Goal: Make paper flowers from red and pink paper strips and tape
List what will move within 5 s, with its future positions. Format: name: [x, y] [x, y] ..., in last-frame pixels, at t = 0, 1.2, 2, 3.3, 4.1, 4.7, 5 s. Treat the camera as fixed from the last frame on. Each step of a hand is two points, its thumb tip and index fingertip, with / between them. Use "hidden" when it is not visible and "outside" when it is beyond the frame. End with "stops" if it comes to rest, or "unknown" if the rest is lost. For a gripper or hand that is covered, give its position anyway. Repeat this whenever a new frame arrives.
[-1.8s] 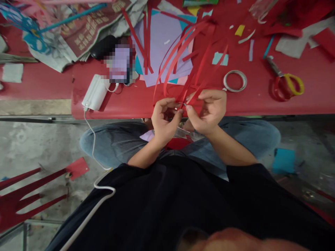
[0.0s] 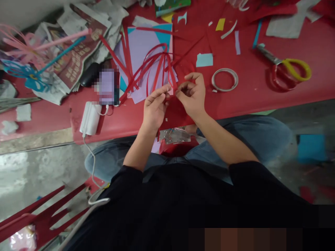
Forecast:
left hand: [165, 93]/[168, 88] [163, 84]/[158, 81] [172, 107]/[168, 96] [166, 120]/[173, 93] [177, 92]/[172, 94] [174, 88]/[167, 92] [172, 84]/[162, 90]
right hand: [173, 91]/[185, 80] [171, 93]/[183, 84] [174, 88]/[186, 82] [178, 85]/[193, 86] [174, 89]/[189, 84] [171, 93]/[185, 86] [170, 94]/[181, 87]

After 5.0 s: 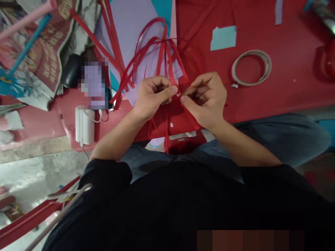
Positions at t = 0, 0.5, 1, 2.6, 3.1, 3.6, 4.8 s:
red paper strip flower: [161, 63] [152, 63] [150, 73] [145, 55] [144, 54] [146, 54] [155, 69]
red and yellow scissors: [328, 38] outside [331, 75] [174, 99] [176, 98] [179, 98] [286, 69]
left hand: [177, 82]/[165, 90] [168, 70]/[159, 84] [169, 73]/[163, 83] [155, 57]/[166, 66] [160, 58]/[167, 69] [160, 58]/[169, 69] [157, 80]/[154, 87]
right hand: [177, 98]/[190, 86] [322, 65]/outside [314, 94]/[329, 77] [166, 122]/[170, 96] [169, 113]/[167, 96] [169, 112]/[169, 94] [286, 76]/[304, 59]

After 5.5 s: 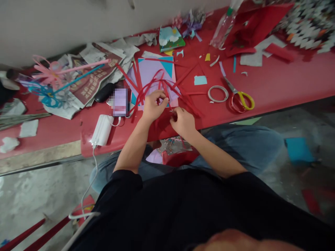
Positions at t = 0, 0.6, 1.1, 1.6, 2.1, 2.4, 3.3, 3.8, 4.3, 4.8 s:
red paper strip flower: [161, 87] [146, 49] [146, 64] [149, 64] [149, 61] [150, 61] [154, 58] stops
left hand: [167, 99]/[166, 101] [153, 63]/[154, 68] [155, 76]/[155, 79] [161, 80]/[159, 84] [162, 81]/[160, 84] [163, 82]/[161, 85] [164, 83]/[164, 85] [166, 89]/[165, 83] [167, 90]/[163, 84] [165, 92]/[163, 84]
right hand: [174, 117]/[173, 113] [166, 82]/[166, 74] [163, 86]/[164, 80] [164, 85]/[168, 79] [164, 84]/[169, 75] [164, 85]/[169, 75] [165, 83]/[170, 74] [166, 84]/[169, 74] [165, 85]/[168, 74] [164, 86]/[167, 74]

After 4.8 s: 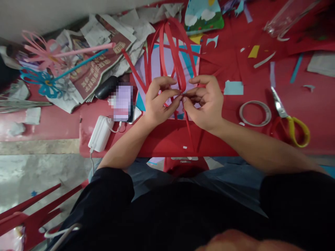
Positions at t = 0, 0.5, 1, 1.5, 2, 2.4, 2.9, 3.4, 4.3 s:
red paper strip flower: [173, 54] [171, 57] [170, 57] [170, 53] [172, 49] [174, 49] [176, 47] [174, 62] [174, 67]
left hand: [180, 105]/[178, 92] [183, 105]/[177, 95] [178, 102]/[175, 88] [180, 101]/[175, 91] [182, 98]/[178, 90] [182, 95]/[179, 94] [181, 96]/[177, 91] [170, 84]/[168, 84] [173, 89]/[171, 93]

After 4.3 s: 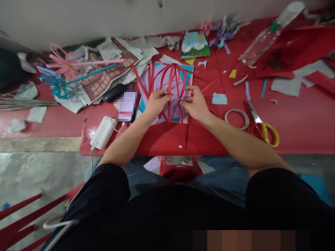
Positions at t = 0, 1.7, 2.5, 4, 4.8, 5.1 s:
red paper strip flower: [173, 79] [172, 91] stops
white tape roll: [237, 119] [233, 113] [199, 159] [194, 156] [214, 134] [221, 156]
left hand: [172, 96]/[170, 99] [155, 107]/[158, 107] [187, 174]/[188, 155] [182, 164]/[183, 162] [168, 165]/[167, 157] [176, 169]/[179, 161]
right hand: [177, 102]/[184, 91] [229, 121]/[229, 120] [189, 162]/[195, 167] [186, 161]/[189, 164] [202, 131]/[205, 129] [189, 179]/[190, 184]

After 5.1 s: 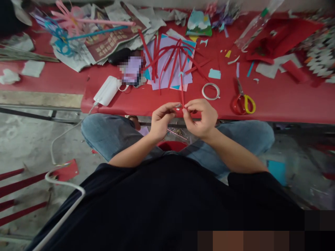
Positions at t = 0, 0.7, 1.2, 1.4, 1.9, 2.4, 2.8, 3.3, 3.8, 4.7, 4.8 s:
left hand: [175, 113]/[178, 105] [179, 124]/[190, 111] stops
right hand: [186, 111]/[187, 111] [188, 116]/[194, 121] [188, 116]/[197, 124] [188, 116]/[199, 125] [187, 117]/[198, 126] [187, 117]/[198, 125] [187, 118]/[199, 125] [187, 117]/[198, 125] [189, 117]/[198, 126] [188, 116]/[198, 123] [187, 116]/[197, 124]

